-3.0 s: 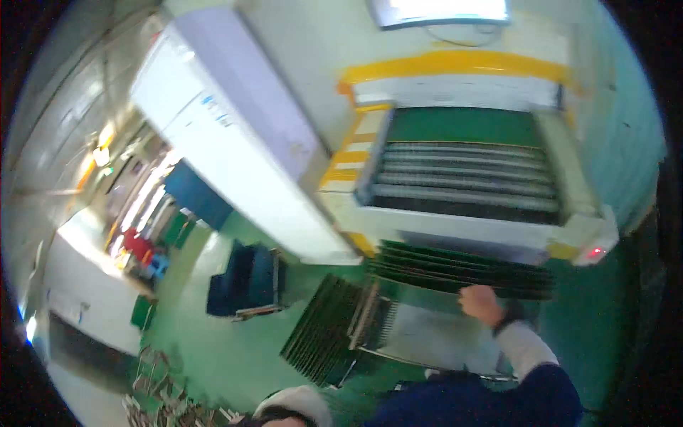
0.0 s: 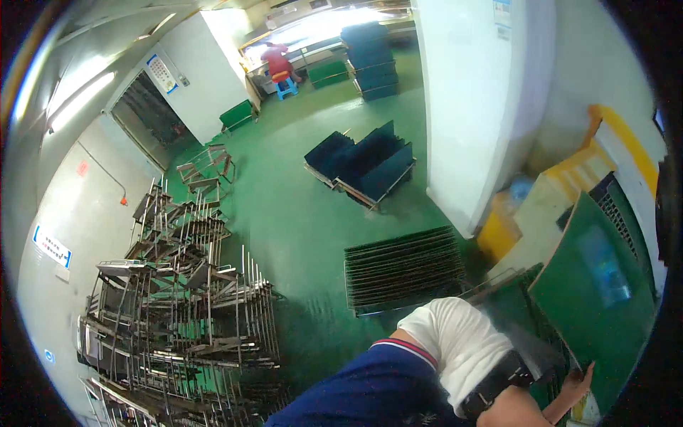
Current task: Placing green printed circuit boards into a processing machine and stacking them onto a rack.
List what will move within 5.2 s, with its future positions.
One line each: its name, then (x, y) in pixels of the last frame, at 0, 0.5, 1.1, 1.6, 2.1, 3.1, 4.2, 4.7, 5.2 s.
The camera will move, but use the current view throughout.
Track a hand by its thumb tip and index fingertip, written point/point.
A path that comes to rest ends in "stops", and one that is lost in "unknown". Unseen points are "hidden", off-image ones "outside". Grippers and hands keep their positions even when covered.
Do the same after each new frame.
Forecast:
green printed circuit board: (592, 299) (599, 283) (613, 287) (620, 281) (626, 278) (628, 255) stops
right hand: (583, 368)/(591, 361) (590, 351)/(596, 343) (601, 325)/(598, 325) (604, 304)/(604, 304) (609, 305)/(604, 303) (583, 323)/(578, 324) (539, 357)/(547, 354) (539, 355)/(550, 351) (545, 359)/(558, 356)

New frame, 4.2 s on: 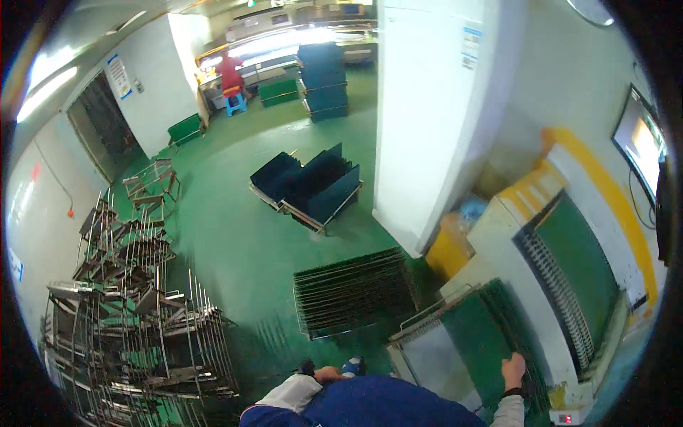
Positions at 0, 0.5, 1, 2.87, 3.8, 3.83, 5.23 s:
left hand: (346, 381)/(340, 379) (340, 376)/(336, 377) (336, 372)/(335, 375) (323, 365)/(330, 367) (332, 343)/(338, 346) (333, 343)/(339, 345) (325, 369)/(334, 372)

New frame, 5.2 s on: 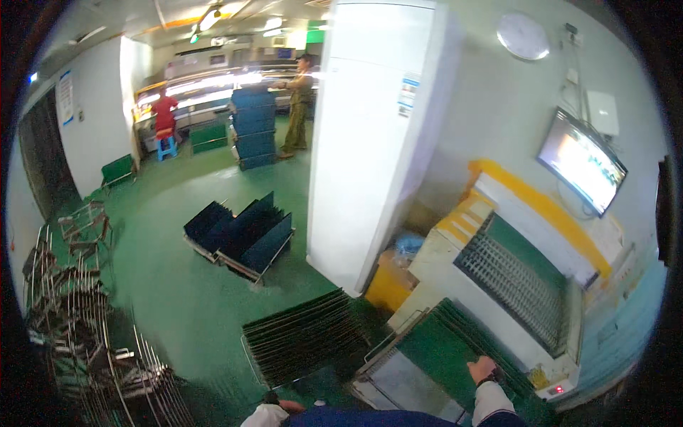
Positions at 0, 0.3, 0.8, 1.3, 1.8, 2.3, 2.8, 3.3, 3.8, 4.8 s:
green printed circuit board: (446, 360) (446, 360) (446, 360) (446, 360) (446, 360) (446, 360) (446, 360) (446, 363) (472, 355) (526, 307)
left hand: (299, 415)/(308, 416) (300, 414)/(310, 416) (306, 415)/(312, 418) (302, 417)/(311, 416) (311, 416)/(316, 414) (309, 418)/(315, 418) (301, 425)/(311, 423) (311, 420)/(322, 417) (322, 417)/(326, 419) (317, 411)/(311, 412)
right hand: (469, 365)/(480, 364) (470, 364)/(481, 362) (471, 362)/(482, 360) (472, 364)/(483, 362) (472, 363)/(482, 361) (473, 363)/(483, 360) (472, 364)/(483, 361) (471, 367)/(480, 362) (525, 357)/(536, 348) (538, 346)/(535, 348)

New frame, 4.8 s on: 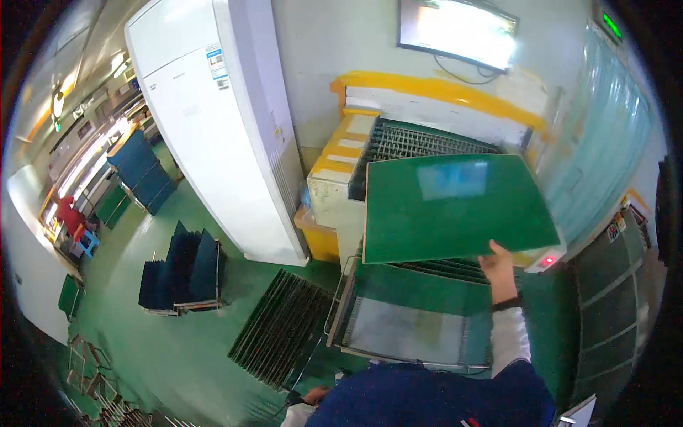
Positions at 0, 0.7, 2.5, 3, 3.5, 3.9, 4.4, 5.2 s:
green printed circuit board: (455, 208) (444, 178) (434, 163) stops
left hand: (333, 391)/(331, 394) (331, 394)/(329, 394) (347, 385)/(341, 388) (351, 394)/(344, 397) (337, 414)/(331, 416) outside outside (193, 390)/(196, 388)
right hand: (495, 239)/(493, 241) (467, 201)/(464, 202) (441, 244)/(442, 235) (428, 283)/(428, 264) (435, 284)/(437, 273) (431, 289)/(437, 287) (339, 325)/(346, 324) (218, 355)/(224, 358)

